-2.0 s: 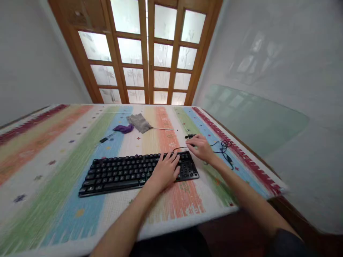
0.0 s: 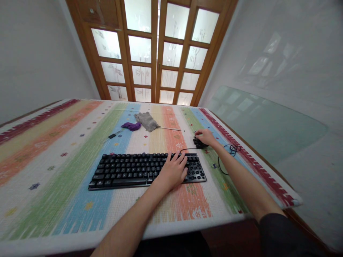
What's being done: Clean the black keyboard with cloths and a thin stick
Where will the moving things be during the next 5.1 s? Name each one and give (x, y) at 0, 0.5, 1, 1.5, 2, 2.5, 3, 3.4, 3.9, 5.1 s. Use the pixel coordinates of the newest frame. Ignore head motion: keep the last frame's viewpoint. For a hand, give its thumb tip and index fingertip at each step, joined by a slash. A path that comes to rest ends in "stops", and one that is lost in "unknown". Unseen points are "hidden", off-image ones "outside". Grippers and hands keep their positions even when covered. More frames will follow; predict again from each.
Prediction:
black keycap: (196, 136) (194, 146) (189, 158) (189, 161) (190, 162) (190, 162) hidden hidden hidden hidden
left hand: (187, 169)/(188, 159) (193, 173)/(187, 158) (190, 171)/(188, 156) (190, 172)/(187, 160) (190, 172)/(188, 160) (190, 172)/(187, 161) (190, 172)/(187, 160) (192, 174)/(194, 164) (195, 177)/(193, 164) (196, 179)/(194, 164)
right hand: (197, 136)/(194, 136) (195, 146)/(192, 145) (194, 163)/(190, 161) (194, 167)/(188, 165) (194, 165)/(189, 164) (194, 164)/(191, 167) (192, 171)/(187, 169) (203, 146)/(201, 149) (202, 137)/(200, 137) (198, 143)/(195, 142)

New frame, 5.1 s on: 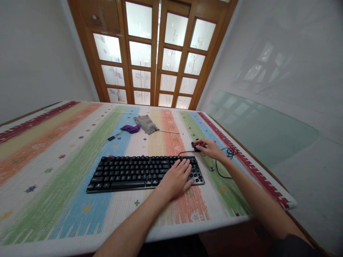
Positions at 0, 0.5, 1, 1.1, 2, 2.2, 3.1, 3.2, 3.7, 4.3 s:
black keycap: (193, 145) (193, 164) stops
right hand: (196, 146)/(194, 144) (196, 166)/(193, 165) (195, 166)/(192, 165) (196, 166)/(193, 164) (196, 165)/(191, 166) (196, 165)/(190, 166) (196, 164)/(192, 161) (197, 164)/(192, 160) (197, 165)/(194, 162) (197, 165)/(192, 165)

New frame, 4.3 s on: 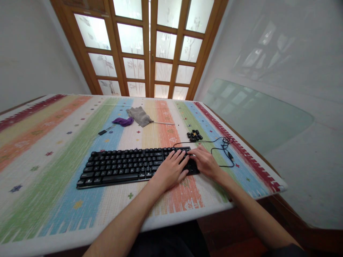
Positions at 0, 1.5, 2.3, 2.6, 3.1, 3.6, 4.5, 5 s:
right hand: (192, 155)/(186, 156) (188, 164)/(180, 156) (189, 165)/(181, 156) (199, 150)/(195, 148) (197, 132)/(195, 131) (194, 131)/(192, 131) (196, 131)/(192, 131) (197, 131)/(192, 131)

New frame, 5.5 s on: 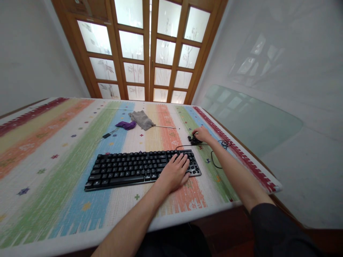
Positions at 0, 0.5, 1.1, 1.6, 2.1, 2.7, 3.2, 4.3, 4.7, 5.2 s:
black keycap: (193, 134) (188, 134) (188, 145) (190, 156) (191, 160) (191, 159) (190, 159) (190, 162) hidden hidden
right hand: (196, 135)/(191, 134) (189, 135)/(186, 134) (191, 143)/(187, 143) (193, 159)/(190, 157) (192, 162)/(191, 161) (191, 160)/(191, 162) (191, 160)/(190, 162) (192, 162)/(199, 159) (192, 157)/(200, 156) (195, 137)/(193, 138)

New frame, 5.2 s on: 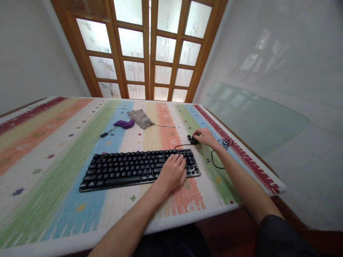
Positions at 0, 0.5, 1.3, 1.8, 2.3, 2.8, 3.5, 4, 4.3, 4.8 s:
black keycap: hidden (192, 136) (190, 136) (188, 162) (185, 162) (185, 164) hidden hidden hidden hidden
black keycap: hidden hidden hidden hidden hidden hidden hidden hidden (188, 131) (183, 149)
left hand: (186, 170)/(186, 162) (186, 170)/(186, 162) (185, 170)/(187, 161) (184, 170)/(185, 158) (184, 169)/(185, 158) (184, 170)/(185, 158) (185, 169)/(185, 159) (185, 170)/(185, 159) (184, 170)/(184, 159) (182, 166)/(180, 156)
right hand: (195, 137)/(193, 137) (194, 136)/(190, 137) (191, 138)/(190, 134) (191, 164)/(189, 162) (189, 163)/(186, 163) (189, 166)/(182, 166) (193, 148)/(189, 148) (189, 135)/(189, 135) (189, 134)/(188, 132) (184, 151)/(182, 150)

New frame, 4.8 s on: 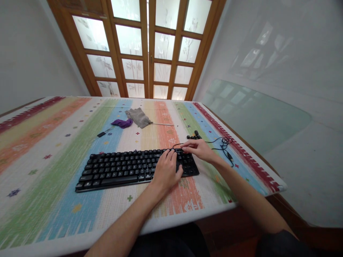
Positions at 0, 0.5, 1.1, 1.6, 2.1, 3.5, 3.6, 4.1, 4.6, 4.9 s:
black keycap: (181, 148) (181, 162) (181, 163) (180, 162) hidden hidden hidden hidden hidden hidden
black keycap: hidden hidden hidden hidden hidden (188, 137) (188, 137) (186, 158) (182, 167) (181, 166)
left hand: (180, 165)/(178, 155) (179, 167)/(179, 156) (180, 168)/(180, 158) (180, 167)/(180, 160) (179, 168)/(180, 159) (180, 168)/(180, 161) (180, 168)/(180, 161) (183, 171)/(181, 161) (181, 170)/(183, 166) (181, 170)/(184, 166)
right hand: (182, 150)/(180, 149) (183, 164)/(180, 161) (183, 164)/(179, 163) (182, 162)/(181, 164) (182, 166)/(177, 163) (189, 137)/(188, 138) (189, 137)/(188, 138) (188, 160)/(187, 160) (186, 168)/(182, 170) (186, 167)/(180, 169)

